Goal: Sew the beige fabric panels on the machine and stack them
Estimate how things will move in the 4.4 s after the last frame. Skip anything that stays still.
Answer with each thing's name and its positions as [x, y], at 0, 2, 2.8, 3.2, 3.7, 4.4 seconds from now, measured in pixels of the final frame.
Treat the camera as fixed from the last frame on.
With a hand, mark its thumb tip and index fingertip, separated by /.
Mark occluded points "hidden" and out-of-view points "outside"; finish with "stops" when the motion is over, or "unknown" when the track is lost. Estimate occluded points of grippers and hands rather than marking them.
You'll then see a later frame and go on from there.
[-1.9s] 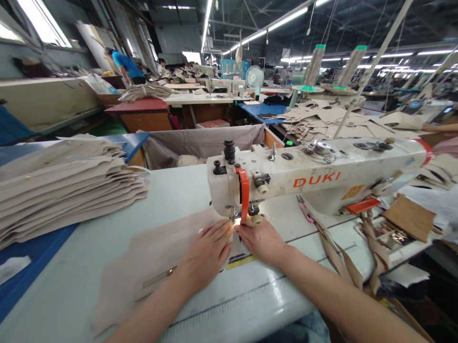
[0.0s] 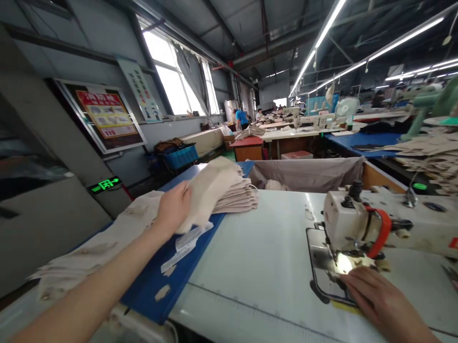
beige zippered fabric panel: [209, 191] [224, 178] stops
beige zippered fabric panel: hidden [134, 212] [268, 291] [272, 282] [276, 288] [276, 287]
left hand: [194, 191]/[200, 189] [112, 224]/[119, 211] [315, 310]/[323, 298] [311, 298]/[307, 271] [199, 235]/[200, 235] unknown

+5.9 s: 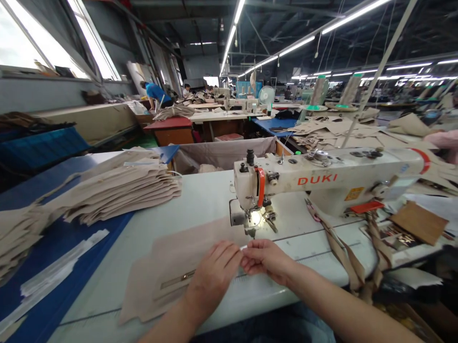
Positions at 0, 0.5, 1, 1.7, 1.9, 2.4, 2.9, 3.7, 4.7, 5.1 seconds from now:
beige zippered fabric panel: [182, 271] [182, 269] [183, 269] [184, 268] [185, 269] [191, 260] [198, 244] [198, 239] [195, 243] [179, 270]
white label strip: [243, 248] [241, 246] [244, 244] [245, 244] [243, 242] [228, 237] [231, 224] [232, 221] [226, 222] [217, 245]
left hand: [236, 261]/[244, 256] [232, 247]/[240, 249] [237, 244]/[242, 245] [237, 244]/[244, 245] [236, 246]/[244, 245] [242, 247]/[247, 237] [246, 232]/[250, 224] [246, 231]/[253, 222] [238, 235]/[244, 225] [203, 278]/[196, 238]

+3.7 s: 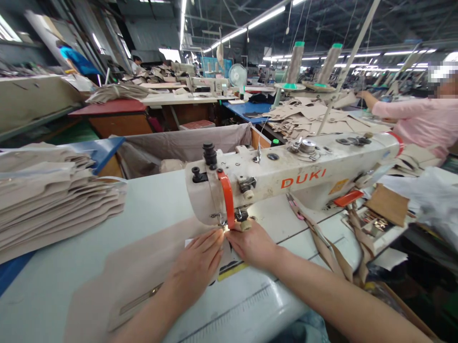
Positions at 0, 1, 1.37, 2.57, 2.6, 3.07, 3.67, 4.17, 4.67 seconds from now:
beige zippered fabric panel: [147, 281] [145, 283] [114, 342] outside stops
white label strip: [200, 240] [193, 241] [177, 286] hidden hidden hidden hidden hidden hidden
left hand: [220, 250]/[228, 235] [210, 257]/[218, 240] outside/[136, 291] outside outside unknown
right hand: [227, 237]/[229, 242] [231, 243]/[231, 248] [230, 252]/[225, 255] unknown

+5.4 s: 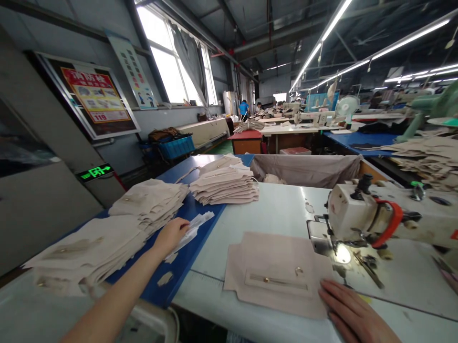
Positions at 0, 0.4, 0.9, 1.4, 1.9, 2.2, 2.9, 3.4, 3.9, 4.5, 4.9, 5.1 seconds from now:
beige zippered fabric panel: [278, 272] [277, 273] [274, 265] [274, 265] [270, 261] [272, 262] [269, 260] [268, 259] [271, 260] [278, 251] [280, 246] [279, 246]
white label strip: [188, 229] [192, 218] [306, 286] [346, 306] [311, 260] [311, 259] [314, 260] [314, 261] [310, 258] [312, 244] [313, 241] [313, 240]
left hand: [187, 226]/[192, 227] [184, 219]/[188, 221] [285, 284]/[293, 281] [347, 317]/[349, 317] [317, 264]/[323, 271] [318, 263]/[327, 270] [321, 268]/[328, 273] [319, 268]/[328, 272] [325, 278]/[333, 272] [331, 261]/[333, 253] [331, 256]/[337, 250] [332, 256]/[336, 249]
right hand: [331, 318]/[317, 295] [330, 317]/[316, 295] [314, 286]/[303, 285] [338, 295]/[331, 294] [342, 316]/[325, 295] [338, 311]/[326, 289] [340, 313]/[327, 291] [341, 309]/[328, 294] [337, 278]/[334, 276] [341, 259]/[339, 261] stops

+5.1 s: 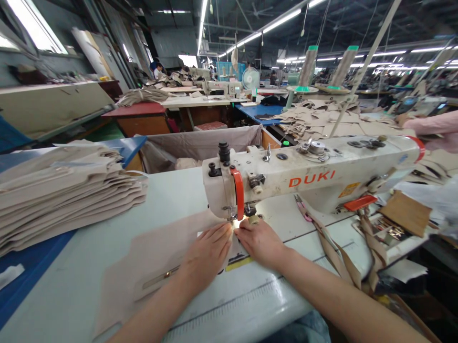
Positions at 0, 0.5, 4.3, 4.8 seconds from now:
beige zippered fabric panel: [165, 266] [167, 267] [38, 181] [38, 181]
right hand: [237, 235]/[238, 239] [237, 237]/[238, 240] [243, 257]/[241, 246] [224, 294]/[211, 287]

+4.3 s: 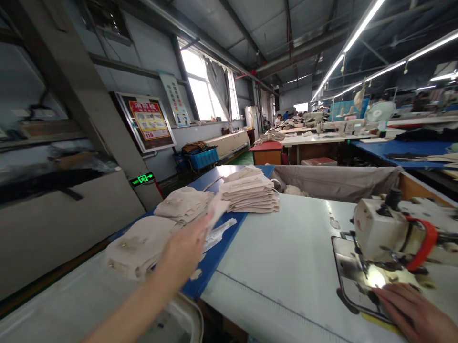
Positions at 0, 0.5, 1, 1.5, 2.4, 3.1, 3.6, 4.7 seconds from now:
beige zippered fabric panel: [208, 217] [296, 274] [309, 279] [309, 281] [306, 275] [305, 269] [293, 268] [294, 265]
white label strip: hidden hidden hidden [210, 242] [307, 264] [370, 293] [333, 271] [338, 271]
left hand: [204, 232]/[213, 217] [356, 315]/[346, 292] [242, 255]/[246, 245] [213, 249]/[217, 252] [299, 266]/[303, 271] [363, 301]/[371, 296] [343, 281]/[351, 290] [348, 283]/[358, 290]
right hand: [383, 309]/[374, 296] [370, 319]/[352, 303] [361, 327]/[347, 307] [365, 330]/[349, 309] [359, 316]/[340, 299] [371, 287]/[367, 303] [374, 339]/[358, 318] [373, 330]/[358, 312]

